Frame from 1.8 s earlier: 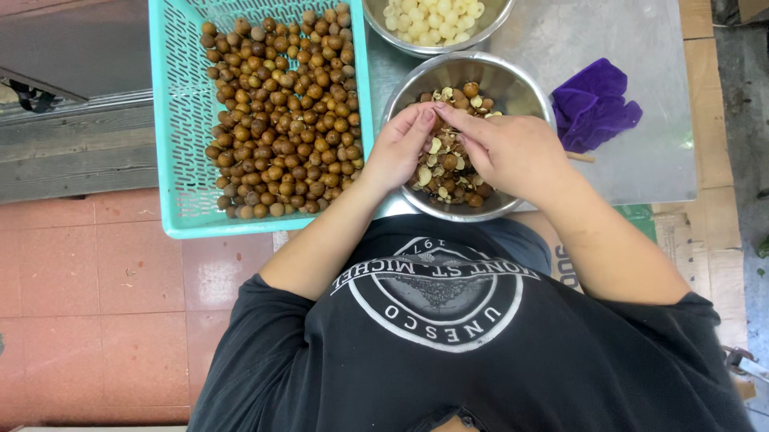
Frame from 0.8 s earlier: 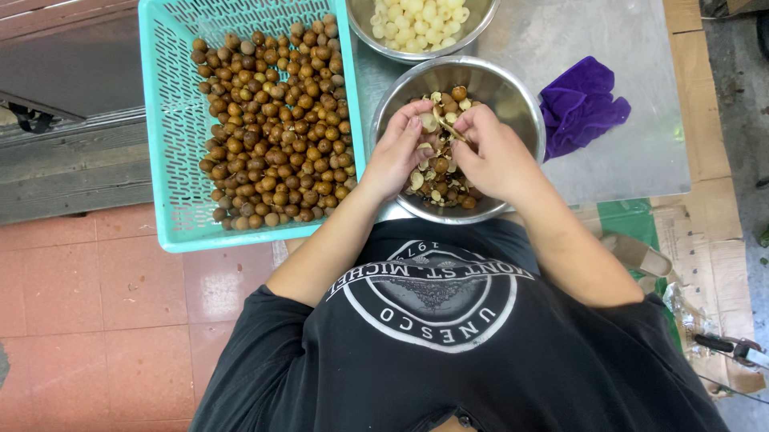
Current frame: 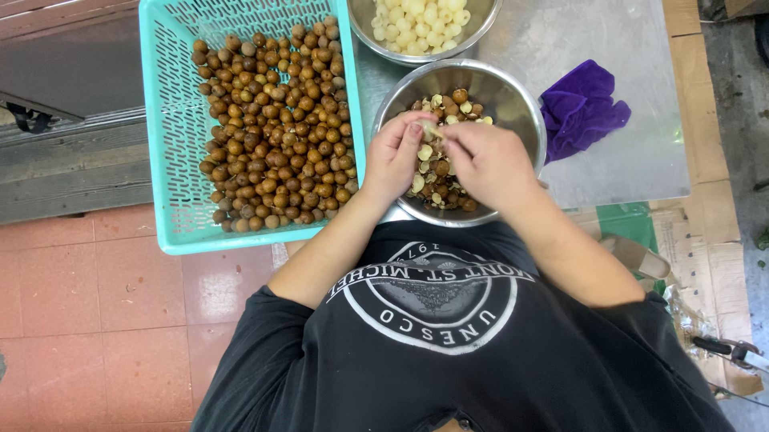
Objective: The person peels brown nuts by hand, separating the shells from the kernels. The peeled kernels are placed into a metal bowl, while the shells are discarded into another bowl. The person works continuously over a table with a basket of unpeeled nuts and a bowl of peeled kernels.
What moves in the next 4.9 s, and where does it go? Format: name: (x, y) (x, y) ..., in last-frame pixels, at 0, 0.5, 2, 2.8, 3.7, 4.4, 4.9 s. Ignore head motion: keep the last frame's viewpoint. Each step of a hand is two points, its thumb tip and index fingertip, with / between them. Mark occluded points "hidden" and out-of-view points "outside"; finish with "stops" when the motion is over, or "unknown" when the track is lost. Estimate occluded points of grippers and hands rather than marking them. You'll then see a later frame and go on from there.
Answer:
thin wooden-handled pitting tool: (442, 136) (445, 137) (447, 132) hidden hidden (532, 168) (488, 129)
round longan fruit: (429, 127) (428, 134) (433, 133) (426, 124) (411, 109) (432, 125) (468, 73)
left hand: (421, 126)/(434, 118) (431, 146)/(428, 123) (432, 147)/(437, 125) (417, 136)/(418, 110) (399, 120)/(402, 98) (428, 133)/(426, 122) (422, 129)/(431, 125)
right hand: (445, 142)/(443, 132) (450, 144)/(448, 133) (445, 142)/(442, 130) (449, 133)/(447, 112) (450, 142)/(454, 119) (450, 138)/(427, 113) (479, 77)/(472, 47)

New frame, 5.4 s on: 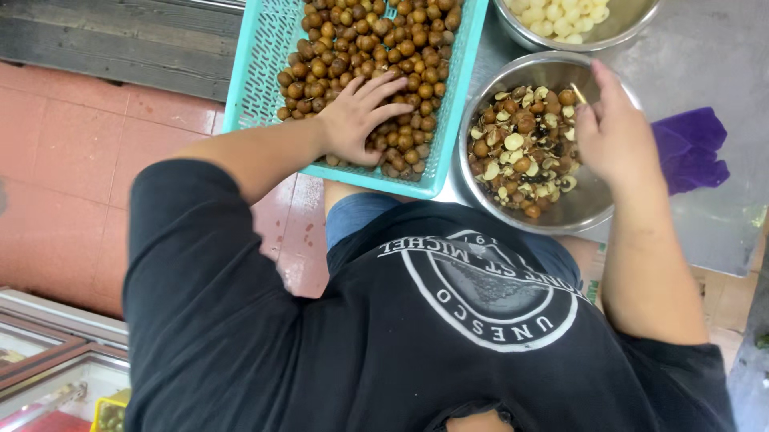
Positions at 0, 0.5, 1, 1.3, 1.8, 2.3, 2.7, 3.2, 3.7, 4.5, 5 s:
thin wooden-handled pitting tool: (580, 96) (610, 138) (632, 160) (649, 177) (683, 211) (643, 203) (565, 133) (567, 127) (657, 219) (667, 208) (631, 177)
round longan fruit: hidden hidden hidden (507, 99) (542, 117) (547, 121) (543, 114) (547, 115) (544, 129) (530, 138) (531, 144)
left hand: (377, 154)/(411, 106) (396, 56)/(382, 34) (408, 88)/(413, 71) (494, 97)/(518, 81) (531, 118)/(548, 106) (538, 138)/(544, 128) (529, 121)/(546, 99) (539, 124)/(554, 98) (539, 113)/(544, 122) (539, 107)/(525, 142) (540, 117)/(526, 153)
right hand: (582, 112)/(599, 64) (613, 154)/(614, 126) (538, 167)/(522, 148) (550, 154)/(551, 115) (566, 155)/(562, 112) (564, 131)/(566, 108) (565, 152)/(578, 129) (571, 140)/(574, 131) (564, 146)/(570, 146) (561, 152)/(567, 148) (549, 152)/(533, 166)

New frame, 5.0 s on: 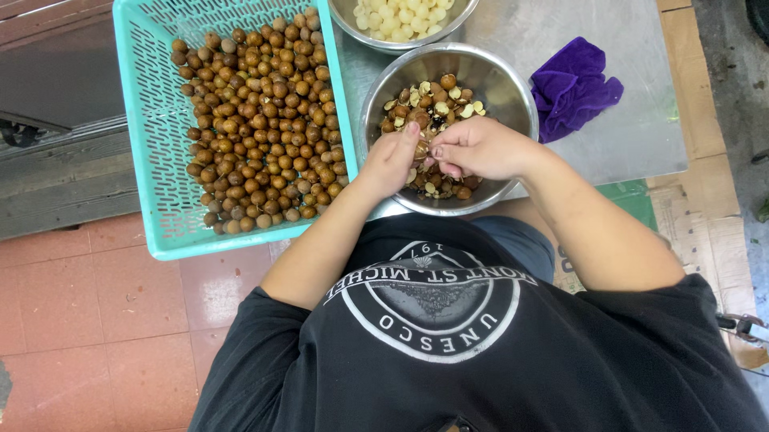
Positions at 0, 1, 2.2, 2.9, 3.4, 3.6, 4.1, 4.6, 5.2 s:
thin wooden-handled pitting tool: (503, 148) (437, 121) hidden hidden (500, 116) (508, 110) hidden hidden hidden
round longan fruit: (422, 149) (424, 120) (413, 122) (412, 129) (416, 155) (423, 140) (402, 109) hidden hidden
left hand: (413, 125)/(424, 156) (417, 134)/(425, 109) (405, 121)/(409, 112) (401, 118)/(416, 108) (415, 139)/(423, 137) (412, 129)/(423, 122) (398, 121)/(399, 95) (399, 133)/(400, 114) (300, 64)/(290, 49)
right hand: (434, 152)/(429, 168) (433, 126)/(432, 113) (432, 135)/(407, 105) (428, 132)/(403, 110) (433, 145)/(402, 150) (434, 134)/(412, 135) (417, 109)/(392, 87) outside (453, 110)/(440, 94)

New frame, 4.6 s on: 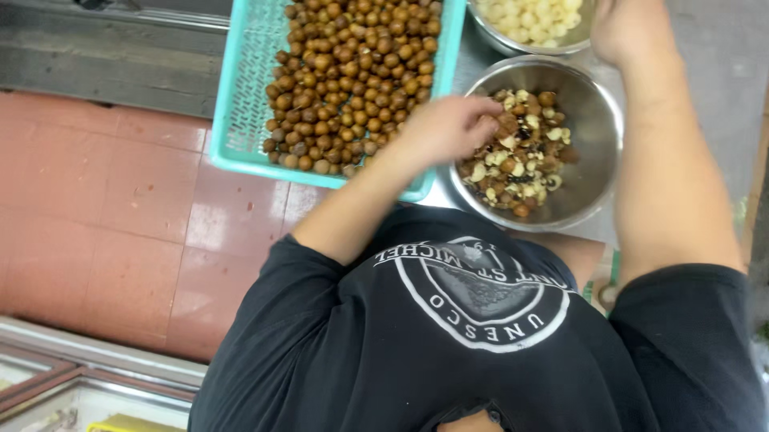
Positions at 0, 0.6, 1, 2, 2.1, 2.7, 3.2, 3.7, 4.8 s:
thin wooden-handled pitting tool: hidden hidden hidden (643, 197) (647, 195) (606, 187) hidden hidden (524, 131)
round longan fruit: hidden hidden (480, 70) (508, 116) (509, 116) (507, 118) (503, 125) (492, 138) (506, 123)
left hand: (490, 127)/(496, 110) (404, 26)/(400, 7) (469, 69)/(478, 71) (498, 121)/(509, 105) (496, 122)/(508, 106) (499, 120)/(504, 110) (498, 130)/(506, 104) (499, 147)/(508, 119) (501, 136)/(509, 107)
right hand: (605, 4)/outside (549, 124)/(540, 103) (525, 134)/(513, 107) (530, 146)/(520, 107) (530, 144)/(521, 107) (524, 132)/(521, 106) (535, 154)/(542, 104) (544, 123)/(537, 104) (531, 143)/(536, 136)

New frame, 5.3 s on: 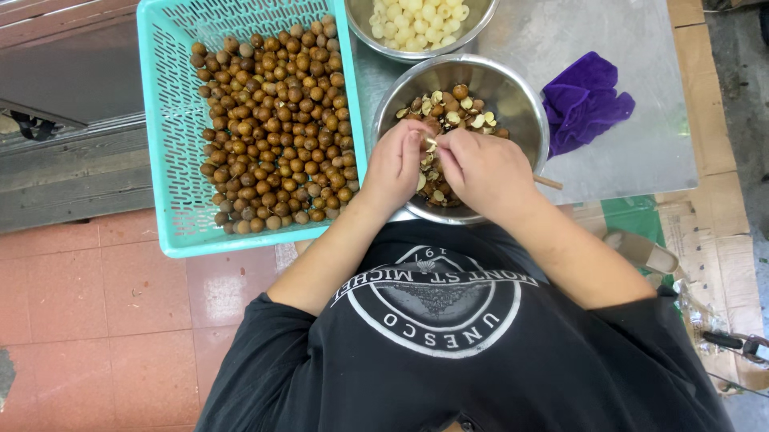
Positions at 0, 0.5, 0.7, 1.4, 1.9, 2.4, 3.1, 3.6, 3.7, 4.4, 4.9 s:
thin wooden-handled pitting tool: (546, 181) (561, 166) (557, 163) (492, 142) (456, 131) hidden hidden (447, 119) (457, 124) (538, 165) (533, 161)
round longan fruit: (427, 143) (434, 138) (430, 145) (419, 153) (429, 132) (429, 133) (430, 122) (435, 126) (431, 128) (428, 116) (432, 136)
left hand: (416, 131)/(427, 134) (425, 128)/(423, 138) (426, 145)/(427, 136) (413, 128)/(423, 162) (421, 145)/(426, 120) (424, 138)/(430, 119) (421, 133)/(426, 108) (425, 137)/(429, 119) (420, 129)/(425, 109) (422, 135)/(417, 114) (416, 131)/(420, 107)
right hand: (440, 153)/(447, 148) (447, 149)/(456, 145) (442, 153)/(451, 151) (441, 157)/(440, 162) (446, 141)/(452, 132) (434, 134)/(438, 128) (445, 126)/(445, 107) (446, 127)/(451, 116) (448, 118)/(453, 112) (447, 136)/(430, 95) (449, 141)/(429, 114)

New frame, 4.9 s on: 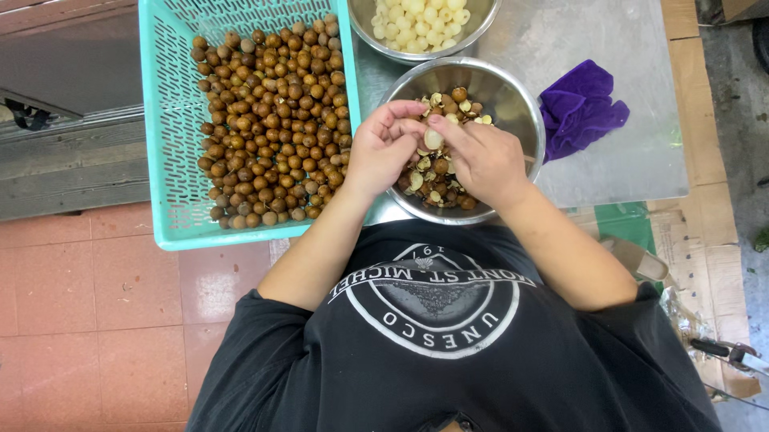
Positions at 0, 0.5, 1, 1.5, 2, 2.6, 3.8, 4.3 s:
round longan fruit: (434, 138) (431, 125) (429, 125) (431, 132) (428, 128) (488, 2) hidden hidden
left hand: (418, 133)/(422, 109) (429, 138)/(433, 112) (421, 127)/(426, 120) (419, 130)/(425, 125) (420, 124)/(433, 113) (420, 147)/(425, 128) (270, 148)/(267, 123) (261, 212)/(256, 188)
right hand: (451, 144)/(432, 116) (446, 134)/(433, 107) (444, 131)/(432, 103) (445, 139)/(430, 114) (445, 135)/(428, 108) (505, 17)/outside (479, 137)/(470, 129) (540, 126)/(539, 109)

